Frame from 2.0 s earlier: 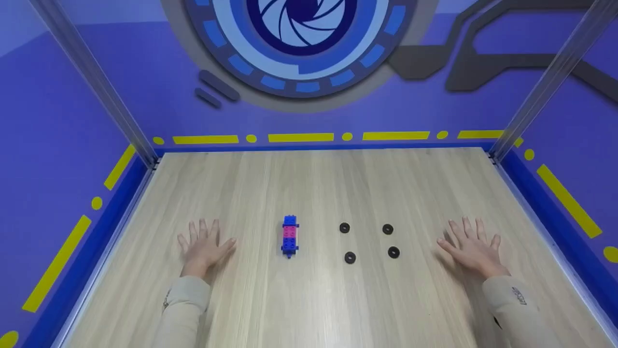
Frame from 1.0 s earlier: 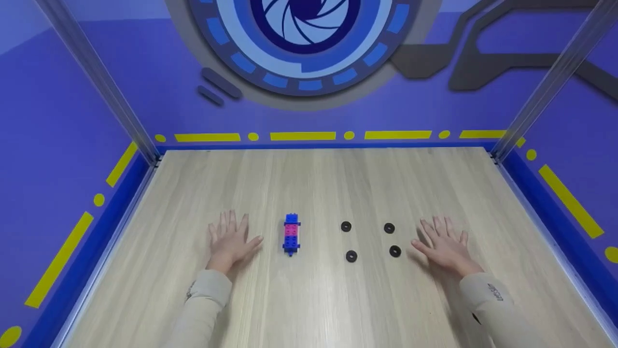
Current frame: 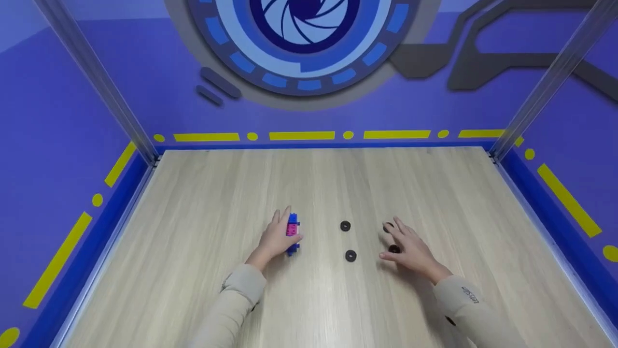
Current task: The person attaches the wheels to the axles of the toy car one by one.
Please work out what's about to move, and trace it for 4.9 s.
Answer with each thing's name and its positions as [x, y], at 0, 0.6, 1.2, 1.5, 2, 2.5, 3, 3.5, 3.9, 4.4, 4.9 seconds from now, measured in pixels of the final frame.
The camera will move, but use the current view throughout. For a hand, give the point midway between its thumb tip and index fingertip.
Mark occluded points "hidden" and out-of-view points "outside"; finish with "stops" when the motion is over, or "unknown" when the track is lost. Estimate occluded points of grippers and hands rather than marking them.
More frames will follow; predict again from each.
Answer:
blue and pink toy car: [292, 233] [292, 233] [292, 233] [292, 233] [292, 231] [291, 229] [293, 233] [294, 236] [298, 237] [304, 240] [307, 242]
black toy wheel: [394, 250] [394, 250] [394, 250] [394, 250] [394, 250] [394, 251] [394, 251] [394, 250] [394, 250] [387, 241] [377, 240]
left hand: [299, 224] [301, 228] [300, 229] [300, 229] [297, 227] [293, 224] [293, 229] [294, 232] [298, 233] [304, 235] [308, 236]
right hand: [386, 242] [394, 246] [395, 251] [395, 252] [395, 252] [395, 252] [395, 252] [394, 252] [395, 251] [388, 244] [378, 244]

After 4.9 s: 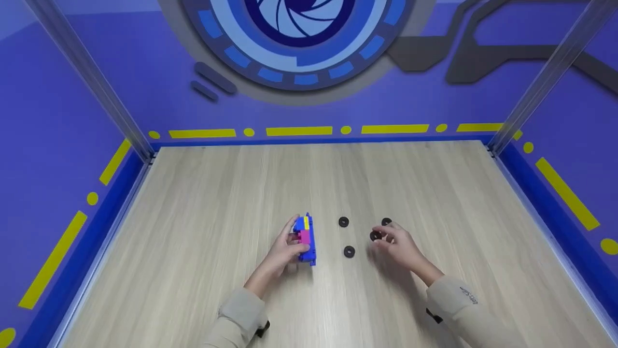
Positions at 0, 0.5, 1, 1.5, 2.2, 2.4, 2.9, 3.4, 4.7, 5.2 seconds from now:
blue and pink toy car: [305, 239] [311, 240] [317, 240] [320, 242] [322, 243] [323, 243] [324, 243] [325, 242] [327, 240] [325, 237]
black toy wheel: [376, 236] [367, 238] [354, 242] [347, 249] [337, 255] [335, 256] [334, 257] [335, 257] [338, 255] [339, 252]
left hand: [306, 233] [312, 234] [318, 235] [322, 236] stops
right hand: [376, 239] [368, 241] [355, 245] [347, 253] [338, 259] [335, 260] [334, 261] [336, 260] [339, 259] [340, 255]

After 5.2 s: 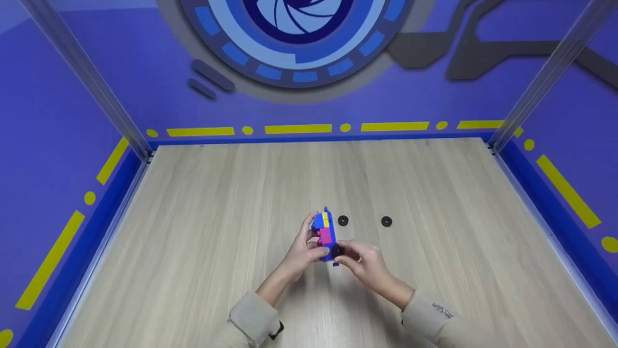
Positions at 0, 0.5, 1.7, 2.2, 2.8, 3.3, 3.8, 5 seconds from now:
blue and pink toy car: [324, 236] [323, 234] [322, 232] [323, 233] [321, 234] [322, 235] [322, 238] [311, 246]
black toy wheel: [338, 251] [336, 248] [338, 247] [337, 248] [335, 247] [334, 248] [333, 253] [322, 259]
left hand: [326, 233] [324, 231] [325, 231] [323, 231] [322, 231] [321, 232] [322, 235] [312, 241]

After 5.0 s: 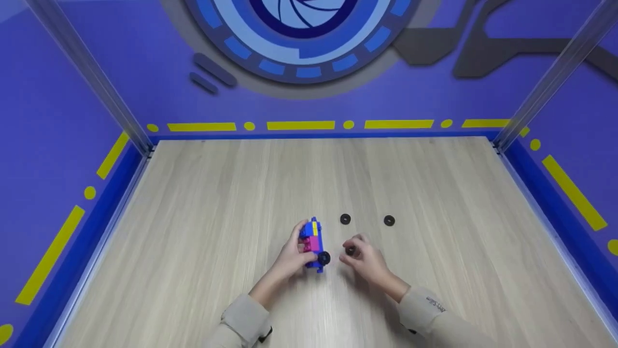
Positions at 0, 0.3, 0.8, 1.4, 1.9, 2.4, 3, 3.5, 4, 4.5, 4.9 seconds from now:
black toy wheel: [351, 250] [351, 250] [351, 250] [350, 249] [351, 249] [351, 249] [353, 247] [359, 244] [358, 241] [352, 236] [346, 235]
right hand: [345, 255] [349, 252] [351, 252] [351, 253] [352, 253] [352, 254] [355, 251] [361, 247] [360, 244] [354, 240] [347, 239]

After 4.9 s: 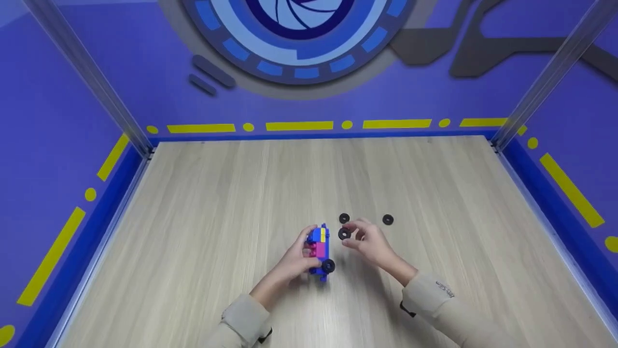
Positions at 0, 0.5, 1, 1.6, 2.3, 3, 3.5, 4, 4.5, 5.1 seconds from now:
black toy wheel: [345, 234] [336, 234] stops
right hand: [346, 238] [338, 239] [337, 239] stops

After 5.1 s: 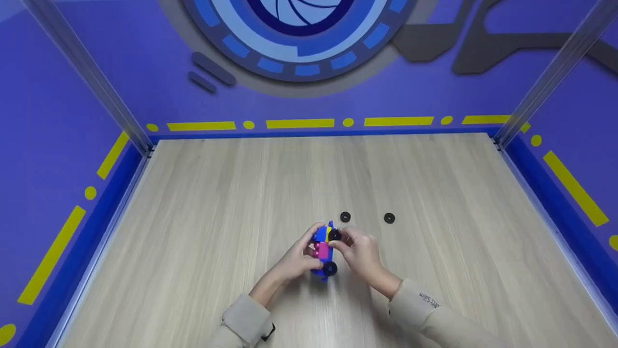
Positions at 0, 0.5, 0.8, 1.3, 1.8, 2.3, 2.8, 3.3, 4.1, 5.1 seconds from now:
right hand: [335, 242] [335, 243] [334, 243] [335, 241] [336, 241] [337, 242] [341, 241] [341, 238] [340, 250] [351, 249]

